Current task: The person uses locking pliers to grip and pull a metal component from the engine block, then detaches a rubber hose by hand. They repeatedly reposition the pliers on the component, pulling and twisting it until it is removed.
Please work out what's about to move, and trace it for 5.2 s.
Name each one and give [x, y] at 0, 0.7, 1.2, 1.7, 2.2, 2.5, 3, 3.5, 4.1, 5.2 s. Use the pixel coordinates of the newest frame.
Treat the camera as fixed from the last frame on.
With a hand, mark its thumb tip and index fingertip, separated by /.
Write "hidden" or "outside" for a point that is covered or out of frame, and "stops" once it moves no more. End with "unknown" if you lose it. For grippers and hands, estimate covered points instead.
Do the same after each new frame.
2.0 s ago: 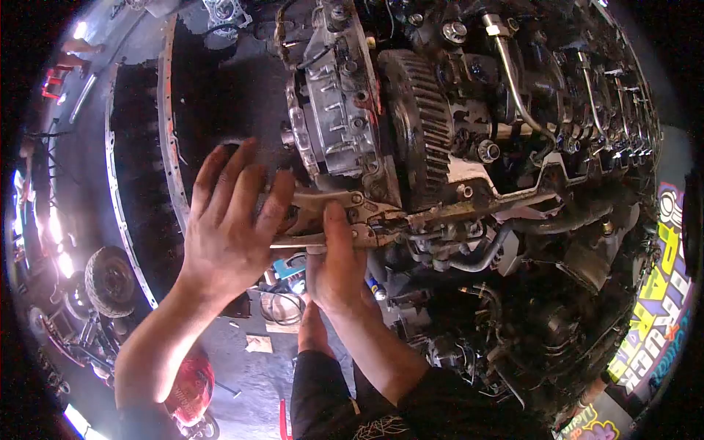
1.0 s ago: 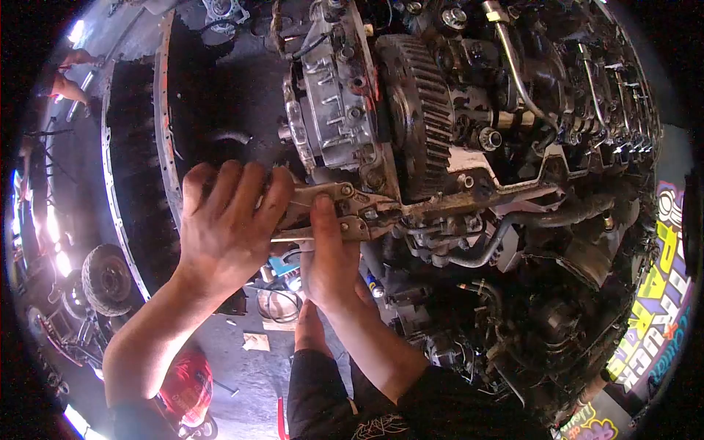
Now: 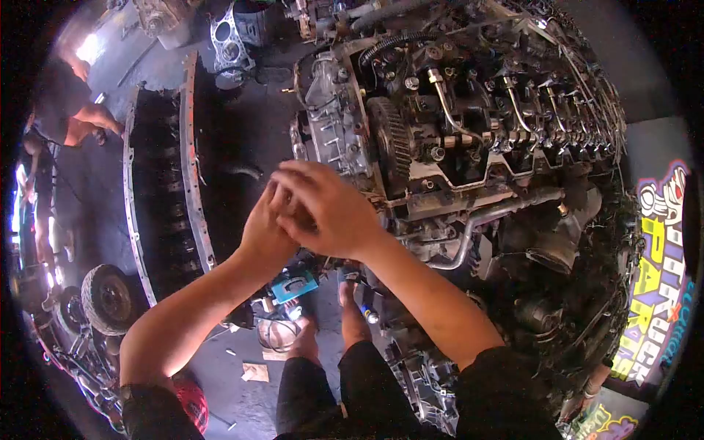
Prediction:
metal locking pliers: hidden hidden hidden hidden [311, 216] [307, 217] [307, 215] [305, 211] [315, 215] [347, 214]
left hand: [302, 221]/[316, 194] [307, 225]/[317, 197] [304, 225]/[304, 211] [299, 218]/[296, 191] [293, 212]/[297, 195] [294, 221]/[298, 193] [275, 223]/[277, 224] [271, 220]/[277, 198] [290, 225]/[292, 197] [287, 245]/[291, 196]
right hand: [288, 221]/[282, 173] [294, 226]/[282, 175] [317, 212]/[292, 164] [318, 208]/[312, 186] [318, 209]/[318, 198] [318, 207]/[316, 200] [316, 216]/[313, 202] [314, 213]/[307, 195] [322, 217]/[314, 199] [309, 238]/[298, 191]

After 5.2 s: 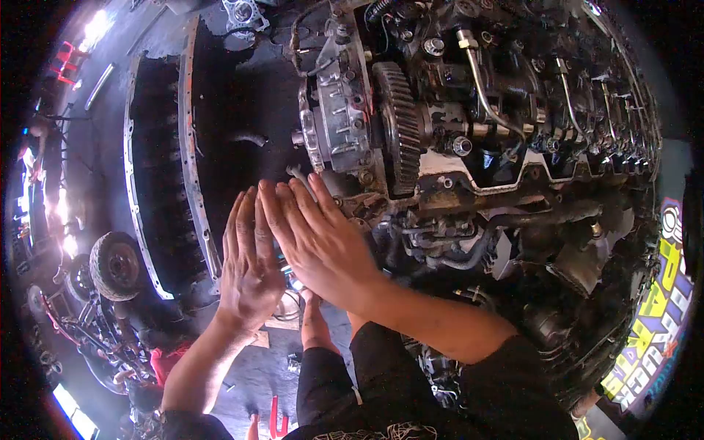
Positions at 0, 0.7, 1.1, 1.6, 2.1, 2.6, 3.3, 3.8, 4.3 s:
metal locking pliers: [336, 214] [325, 208] [316, 187] [319, 181] [324, 182] [328, 184] [329, 179] [336, 180] [329, 176]
left hand: [264, 245]/[264, 192] [248, 211]/[267, 154] [251, 157]/[275, 130] [270, 147]/[295, 116] [277, 145]/[298, 116] [278, 146]/[296, 124] [274, 147]/[294, 127] [279, 149]/[296, 127] [281, 151]/[295, 127]
right hand: [287, 241]/[271, 186] [266, 210]/[269, 150] [273, 175]/[306, 103] [285, 160]/[310, 128] [301, 154]/[310, 139] [303, 158]/[307, 150] [299, 162]/[307, 153] [306, 159]/[311, 152] [305, 163]/[310, 150]

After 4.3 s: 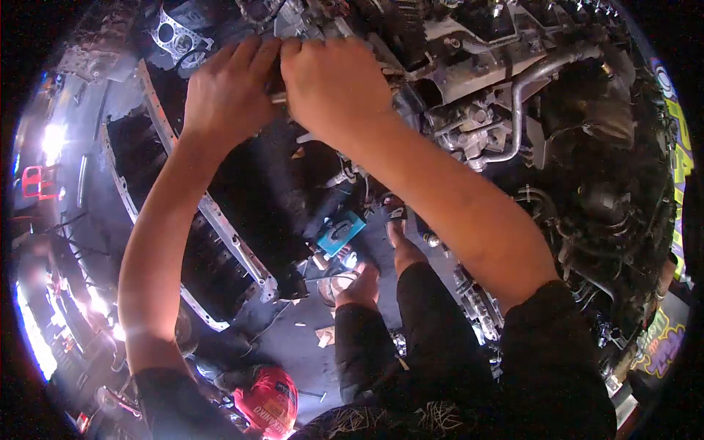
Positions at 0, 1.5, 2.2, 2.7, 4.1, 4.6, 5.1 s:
metal locking pliers: [332, 79] [304, 83] [320, 99] [329, 109] [391, 208] [399, 204] [403, 206]
left hand: [271, 80]/[276, 44] [262, 73]/[265, 54] [278, 84]/[282, 60] [281, 105]/[275, 92] [430, 266]/[415, 240] [432, 251]/[408, 208] [396, 252]/[408, 226]
right hand: [301, 74]/[301, 60] [296, 72]/[299, 67] [306, 73]/[304, 66] [302, 92]/[305, 90] [409, 241]/[394, 232] [420, 236]/[410, 220] [419, 233]/[411, 209]

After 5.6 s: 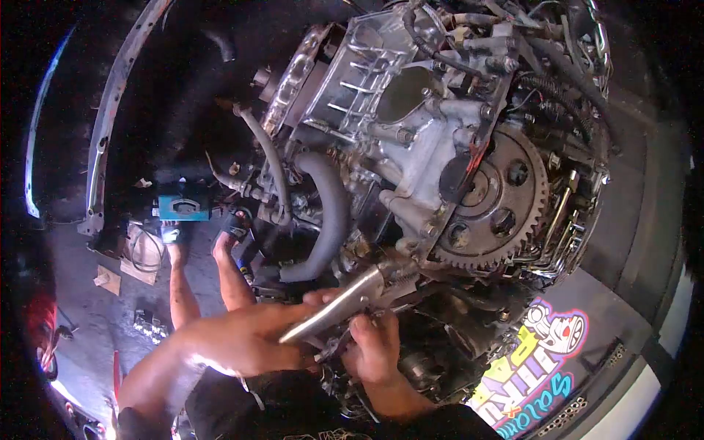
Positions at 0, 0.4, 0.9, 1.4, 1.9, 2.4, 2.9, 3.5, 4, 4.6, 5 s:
metal locking pliers: [354, 306] [349, 279] [348, 268] [328, 261] [339, 259] [335, 258] [349, 271] [348, 275] [341, 262] [340, 253] [341, 251]
left hand: [307, 366]/[317, 329] [322, 301]/[317, 296] [331, 311]/[319, 293] [358, 300]/[306, 300] [316, 277]/[292, 286] [329, 282]/[307, 275] [352, 297]/[324, 304] [341, 293]/[320, 297] [335, 279]/[308, 283] [347, 266]/[317, 268] [332, 254]/[313, 256]
right hand: [353, 320]/[329, 290] [347, 286]/[311, 257] [363, 273]/[305, 221] [322, 297]/[289, 248] [209, 289]/[204, 247] [217, 272]/[200, 229] [226, 285]/[206, 247] [236, 302]/[223, 259] [219, 273]/[211, 242] [208, 251]/[209, 224] [200, 253]/[205, 224]

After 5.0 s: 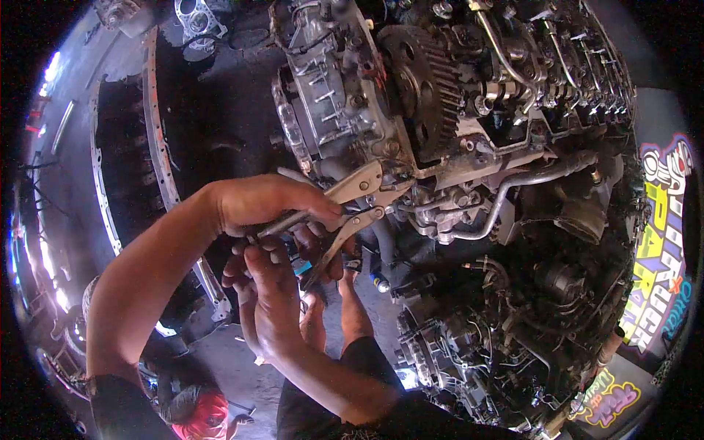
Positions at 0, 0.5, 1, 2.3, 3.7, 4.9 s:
metal locking pliers: [343, 208] [341, 200] [359, 198] [363, 191] [389, 223] [342, 187]
left hand: [326, 212]/[333, 223] [335, 211]/[336, 235] [348, 243]/[336, 222] [337, 230]/[327, 214] [396, 269]/[383, 247] [331, 191]/[289, 195]
right hand: [254, 256]/[256, 242] [295, 287]/[303, 256] [322, 198]/[298, 201] [357, 174]/[331, 194] [389, 228]/[370, 218] [332, 197]/[317, 193]

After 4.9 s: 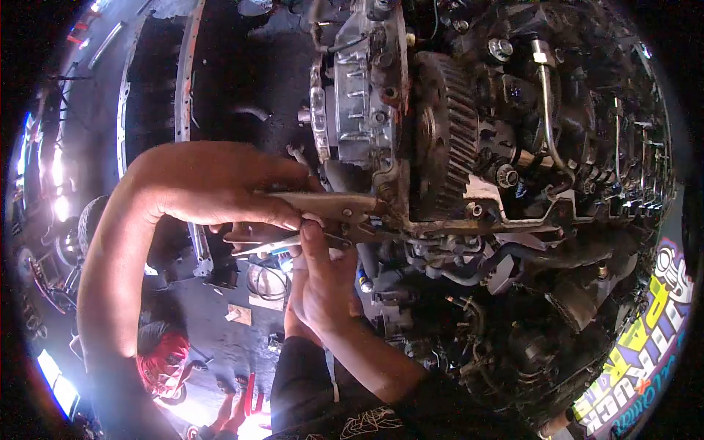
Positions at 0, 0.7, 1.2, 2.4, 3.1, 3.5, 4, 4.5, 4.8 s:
metal locking pliers: [324, 218] [330, 222] [326, 234] [316, 222] [324, 223] [319, 229] [310, 230] [324, 224] [325, 225]
left hand: [305, 227]/[272, 210] [298, 219]/[288, 206] [286, 246]/[269, 238] [279, 220]/[276, 189] [242, 264]/[248, 215] [238, 265]/[230, 216] [257, 256]/[259, 188] [312, 243]/[326, 210] [311, 244]/[320, 217]
right hand: [311, 226]/[302, 212] [323, 233]/[328, 205] [319, 249]/[321, 215] [322, 220]/[298, 175] [306, 204]/[281, 214] [320, 194]/[286, 216] [317, 212]/[288, 202] [336, 209]/[308, 191] [333, 214]/[302, 208]

